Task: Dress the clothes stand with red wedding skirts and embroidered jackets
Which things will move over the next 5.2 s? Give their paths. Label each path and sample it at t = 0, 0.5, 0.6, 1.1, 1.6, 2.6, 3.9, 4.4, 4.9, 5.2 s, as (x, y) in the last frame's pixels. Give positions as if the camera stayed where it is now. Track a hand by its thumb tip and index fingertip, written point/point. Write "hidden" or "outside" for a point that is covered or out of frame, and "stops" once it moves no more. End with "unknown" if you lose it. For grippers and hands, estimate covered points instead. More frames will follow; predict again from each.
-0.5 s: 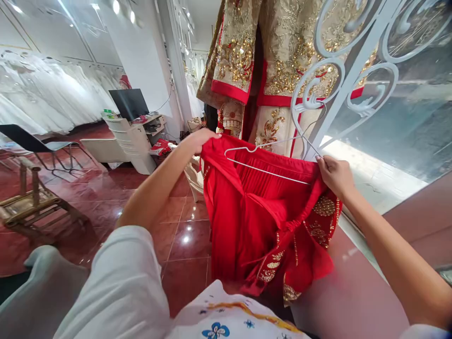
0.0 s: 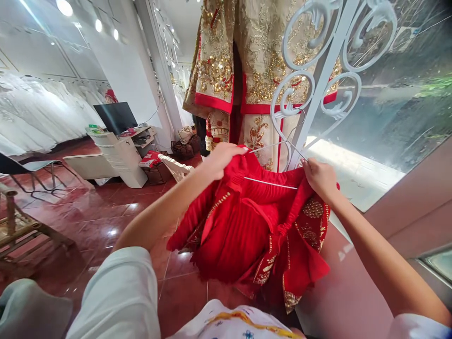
red pleated skirt with gold embroidery: (256, 226) (257, 216) (255, 215) (262, 233) (263, 229) (267, 230) (262, 235) (265, 236) stops
white wire hanger: (277, 162) (274, 161) (274, 161) (278, 160) (279, 158) (281, 157) (284, 154) stops
left hand: (246, 150)/(246, 153) (200, 138)/(204, 142) (205, 134)/(206, 135) (257, 174)/(251, 178) (249, 165)/(248, 151) (238, 161)/(239, 161) (231, 169)/(232, 165) (227, 166)/(229, 172) (232, 169)/(234, 169) (239, 157)/(241, 156)
right hand: (303, 162)/(307, 172) (305, 162)/(309, 169) (305, 162)/(310, 169) (303, 160)/(308, 173) (325, 171)/(323, 164) (324, 170)/(317, 172) (258, 175)/(246, 182) (276, 169)/(271, 173) (266, 180)/(266, 190) (315, 182)/(317, 184)

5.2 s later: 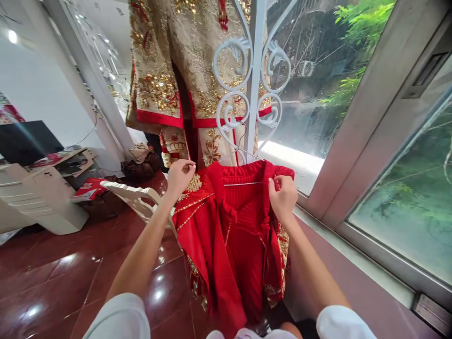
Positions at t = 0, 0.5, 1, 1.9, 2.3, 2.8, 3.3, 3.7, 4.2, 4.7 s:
red pleated skirt with gold embroidery: (234, 240) (235, 234) (240, 238) (238, 237) (239, 238) (247, 235) (243, 231) (242, 247) (247, 238) (251, 227)
left hand: (198, 171)/(200, 170) (272, 182)/(261, 189) (264, 191)/(262, 195) (263, 187)/(265, 187) (264, 188)/(266, 189) (209, 187)/(205, 190) unknown
right hand: (266, 181)/(269, 183) (283, 184)/(287, 190) (282, 173)/(284, 178) (260, 154)/(259, 159) (255, 153)/(259, 159) (239, 150)/(241, 155) (236, 149)/(243, 160) (236, 152)/(247, 160) (260, 170)/(263, 159) (258, 211)/(264, 201)

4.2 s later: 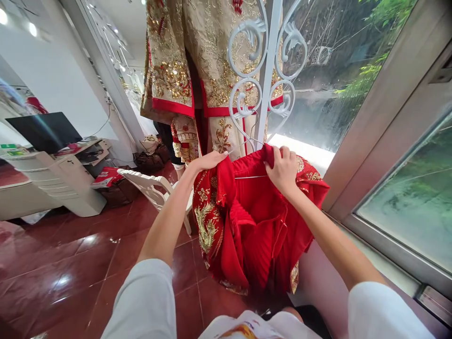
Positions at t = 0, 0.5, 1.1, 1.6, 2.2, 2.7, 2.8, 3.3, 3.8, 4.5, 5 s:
red pleated skirt with gold embroidery: (254, 221) (258, 212) (257, 209) (255, 206) (256, 200) (256, 193) (257, 193) (259, 193) (258, 197) stops
left hand: (229, 153)/(219, 167) (230, 194)/(218, 186) (213, 205)/(214, 215) (215, 217)/(217, 218) (241, 241)/(244, 242) (247, 234)/(245, 230) (248, 232)/(250, 231) (252, 232)/(255, 236) (248, 216)/(247, 215) (256, 226)/(259, 236) (250, 226)/(253, 223)
right hand: (269, 158)/(272, 147) (265, 198)/(272, 189) (254, 236)/(261, 243) (238, 229)/(240, 235) (241, 231)/(245, 238) (249, 226)/(251, 234) (248, 228)/(250, 235) (252, 209)/(253, 215) (254, 211)/(258, 211) (261, 217)/(261, 219) (255, 221)/(260, 225)

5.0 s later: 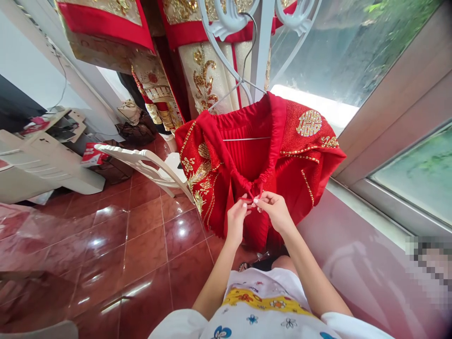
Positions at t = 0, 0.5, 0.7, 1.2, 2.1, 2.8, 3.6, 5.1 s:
red pleated skirt with gold embroidery: (254, 171) (254, 173) (254, 173) (258, 175) (260, 188) (258, 189) (258, 193) (256, 193)
left hand: (248, 204)/(251, 199) (251, 195)/(244, 195) (251, 196)/(240, 195) (207, 206)/(204, 201) (157, 157)/(164, 173) (251, 169)/(242, 163) (235, 144)/(222, 146) (252, 147)/(255, 146)
right hand: (254, 200)/(259, 203) (251, 203)/(256, 206) (252, 203)/(258, 206) (255, 200)/(261, 204) (285, 158)/(281, 165) (266, 163)/(272, 159) (282, 150)/(278, 160) (257, 141)/(253, 145)

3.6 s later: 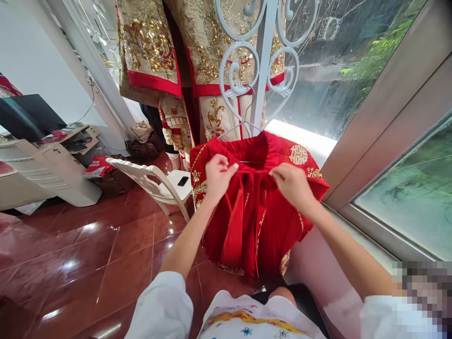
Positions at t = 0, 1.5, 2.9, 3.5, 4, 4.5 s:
left hand: (236, 164)/(225, 165) (249, 168)/(252, 167) (233, 161)/(235, 159) (210, 144)/(212, 143) (196, 148)/(192, 144) (190, 164)/(191, 166)
right hand: (272, 171)/(270, 179) (253, 163)/(250, 167) (277, 159)/(272, 158) (275, 129)/(273, 130) (261, 128)/(261, 136) (241, 116)/(248, 130)

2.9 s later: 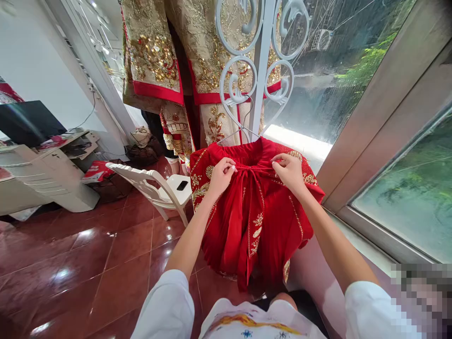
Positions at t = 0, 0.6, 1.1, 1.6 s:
left hand: (233, 166)/(235, 164) (212, 150)/(213, 149) (198, 153)/(194, 150) (192, 169)/(192, 171)
right hand: (275, 164)/(271, 163) (273, 136)/(271, 136) (260, 135)/(260, 142) (241, 123)/(247, 136)

